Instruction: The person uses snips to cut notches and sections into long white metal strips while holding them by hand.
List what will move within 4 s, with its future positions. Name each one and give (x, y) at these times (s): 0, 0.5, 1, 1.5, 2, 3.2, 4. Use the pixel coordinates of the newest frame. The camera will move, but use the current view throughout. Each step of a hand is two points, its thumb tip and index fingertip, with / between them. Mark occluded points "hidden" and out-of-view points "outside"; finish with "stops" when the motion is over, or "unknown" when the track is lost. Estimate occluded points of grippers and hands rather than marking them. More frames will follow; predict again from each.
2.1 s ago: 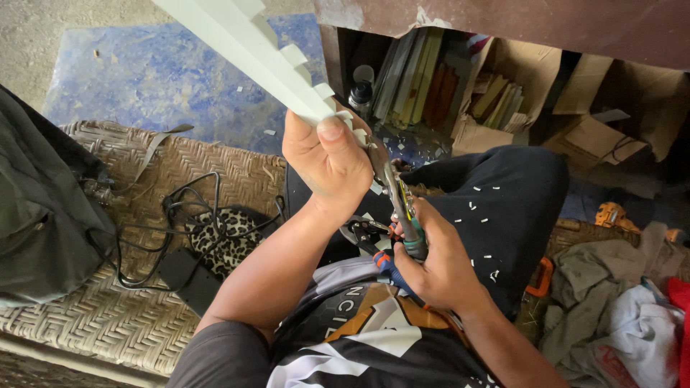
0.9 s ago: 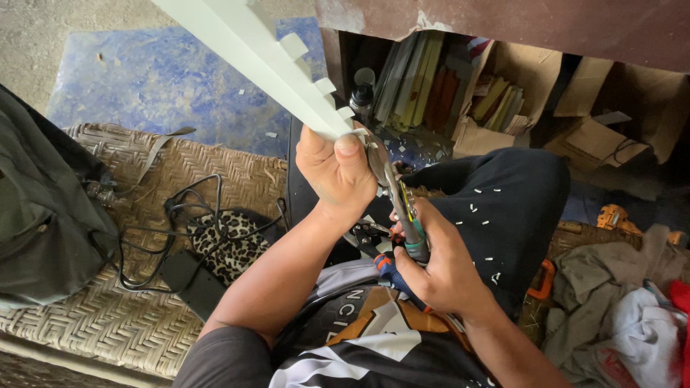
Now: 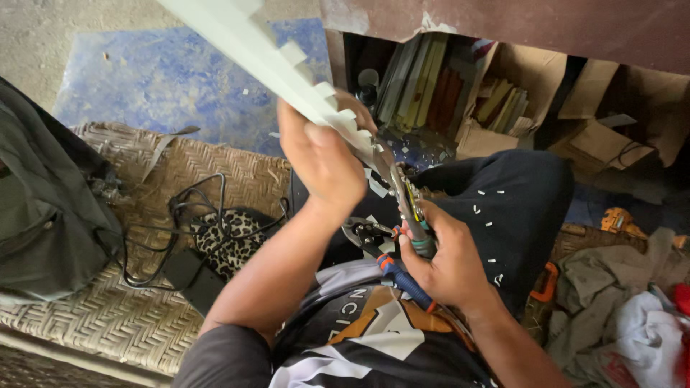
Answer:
long white notched metal strip: (286, 78) (266, 74) (284, 81) (285, 75) (281, 76) (280, 47) (272, 62)
green-handled snips: (409, 206) (407, 208) (407, 208) (409, 208) (408, 209) (410, 186) (408, 194)
left hand: (322, 133)/(325, 90) (320, 123)/(325, 94) (339, 125)/(342, 104) (340, 123)/(343, 99) (350, 132)/(355, 117) (321, 87)/(326, 55) (329, 110)/(338, 90)
right hand: (403, 234)/(403, 213) (403, 243)/(402, 219) (402, 242)/(402, 217) (403, 244)/(402, 218) (401, 245)/(399, 216) (403, 224)/(397, 181) (405, 227)/(410, 209)

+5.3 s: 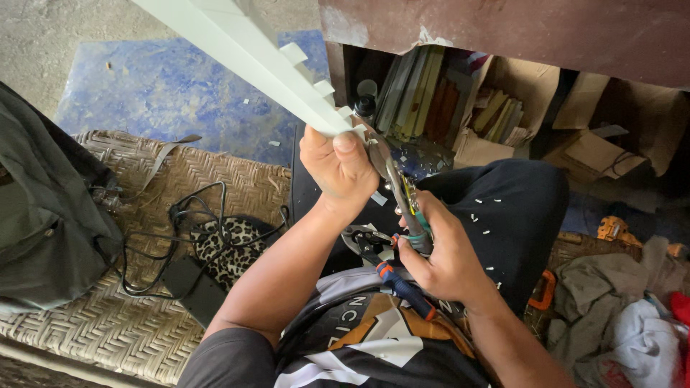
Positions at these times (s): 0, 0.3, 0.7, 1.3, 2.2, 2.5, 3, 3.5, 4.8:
long white notched metal strip: (286, 86) (286, 86) (296, 86) (272, 88) (283, 96) (283, 97) (296, 107) (305, 114) (304, 113)
left hand: (348, 135)/(354, 122) (347, 137)/(354, 124) (349, 132)/(352, 113) (310, 125)/(312, 93) (321, 127)/(327, 102) (325, 131)/(331, 108) (341, 141)/(346, 125) (316, 143)/(332, 113) (311, 135)/(324, 114)
right hand: (405, 239)/(405, 219) (403, 240)/(400, 214) (402, 227)/(401, 207) (406, 234)/(405, 207) (398, 228)/(402, 217) (401, 241)/(404, 222) (397, 241)/(403, 222) (395, 231)/(401, 219) (398, 233)/(403, 205)

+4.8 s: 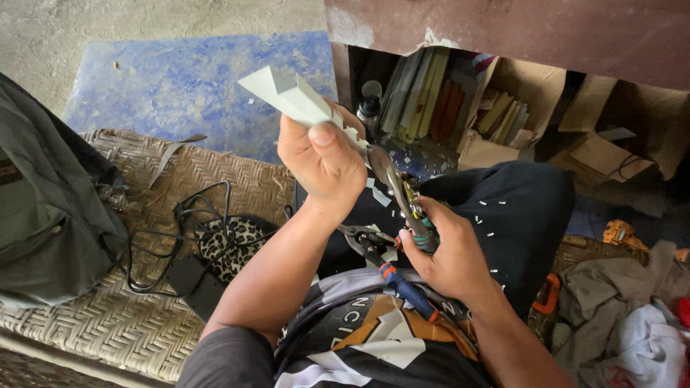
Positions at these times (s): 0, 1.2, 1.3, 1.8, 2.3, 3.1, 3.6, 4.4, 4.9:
long white notched metal strip: (315, 110) (321, 118) (321, 119) (325, 122) (334, 112) (348, 124) (347, 125) outside (367, 139)
green-handled snips: (409, 205) (401, 212) (401, 212) (401, 213) (409, 202) (408, 207) (406, 204) (461, 241) (507, 237)
left hand: (321, 131)/(333, 112) (334, 146)/(346, 127) (332, 146)/(346, 129) (337, 145)/(349, 128) (344, 123)/(353, 120) (362, 138)/(371, 129) (361, 138)/(368, 131) outside (487, 61)/(451, 52)
right hand: (403, 231)/(408, 204) (394, 244)/(399, 220) (394, 242)/(399, 222) (393, 244)/(395, 218) (399, 240)/(398, 215) (396, 243)/(397, 209) (396, 234)/(401, 212) (462, 253)/(445, 242) (524, 263)/(478, 224)

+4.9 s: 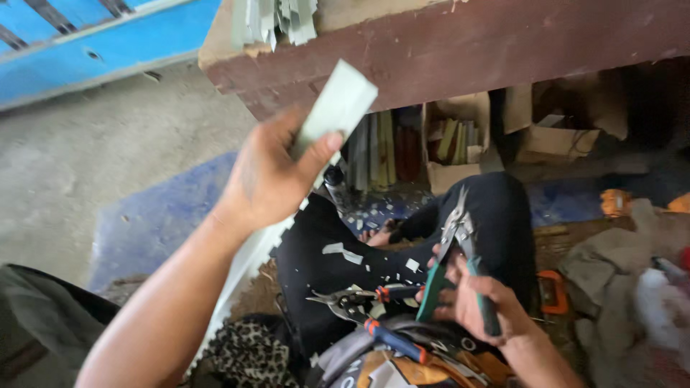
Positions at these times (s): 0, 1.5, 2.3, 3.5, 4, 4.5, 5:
long white notched metal strip: (272, 232) (332, 212) (249, 264) (325, 209) (320, 211) (324, 211) (326, 211)
green-handled snips: (459, 257) (413, 249) (425, 260) (383, 249) (385, 253) (390, 250) (391, 249)
left hand: (337, 143)/(319, 140) (363, 217)/(333, 204) (363, 206)/(338, 205) (345, 207)/(333, 195) (343, 214)/(328, 203) (347, 214)/(333, 202) (347, 214)/(333, 199)
right hand: (475, 279)/(436, 250) (420, 282)/(413, 267) (420, 288)/(405, 277) (381, 286)/(377, 223) (384, 280)/(376, 236) (382, 272)/(381, 253) (386, 269)/(385, 255)

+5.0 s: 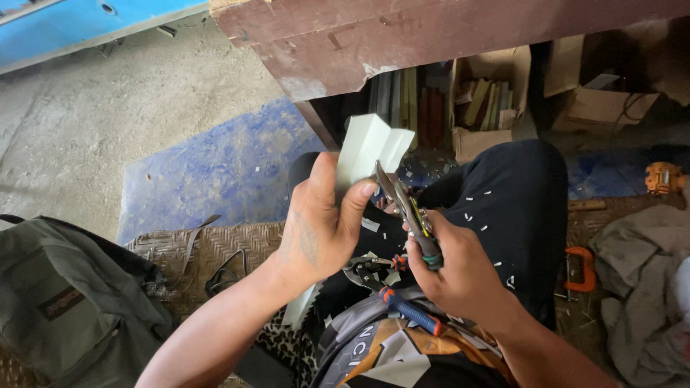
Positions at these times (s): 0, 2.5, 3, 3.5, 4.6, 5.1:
long white notched metal strip: (347, 178) (205, 173) (188, 211) (170, 251) (134, 108) (123, 38)
green-handled snips: (416, 222) (401, 255) stops
blue and orange-handled snips: (385, 286) (385, 286) (385, 286) (411, 294) (383, 256) hidden
left hand: (370, 182)/(355, 164) (187, 154)/(213, 157) unknown
right hand: (409, 242)/(409, 228) (575, 244)/(601, 219) (582, 301)/(617, 284) (432, 325)/(436, 264) (417, 239)/(409, 223) (383, 193)/(375, 177)

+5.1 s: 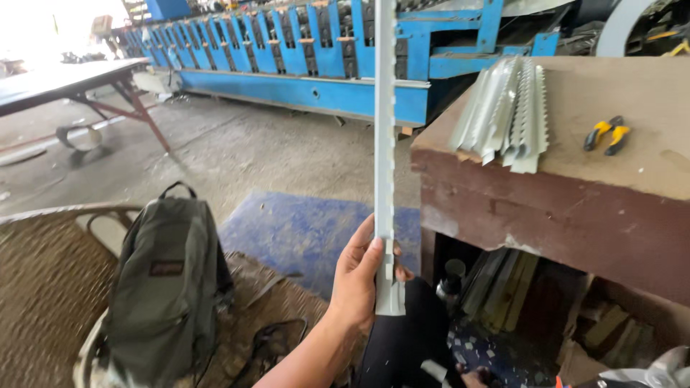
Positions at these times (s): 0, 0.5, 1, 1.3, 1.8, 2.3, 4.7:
long white notched metal strip: (385, 145) (408, 106) (485, 101) (522, 117) (522, 163) (517, 212) (445, 153)
blue and orange-handled snips: hidden hidden hidden hidden outside outside (464, 384)
left hand: (382, 242)/(387, 213) (410, 209)/(411, 189) (477, 195)/(477, 175) (506, 207)/(509, 189) (523, 209)/(516, 181) (517, 250)/(510, 208) (443, 286)/(445, 245)
right hand: (470, 349)/(469, 327) (468, 266)/(467, 248) (456, 247)/(455, 230) (460, 267)/(461, 246) outside/(501, 387) outside outside/(445, 374)

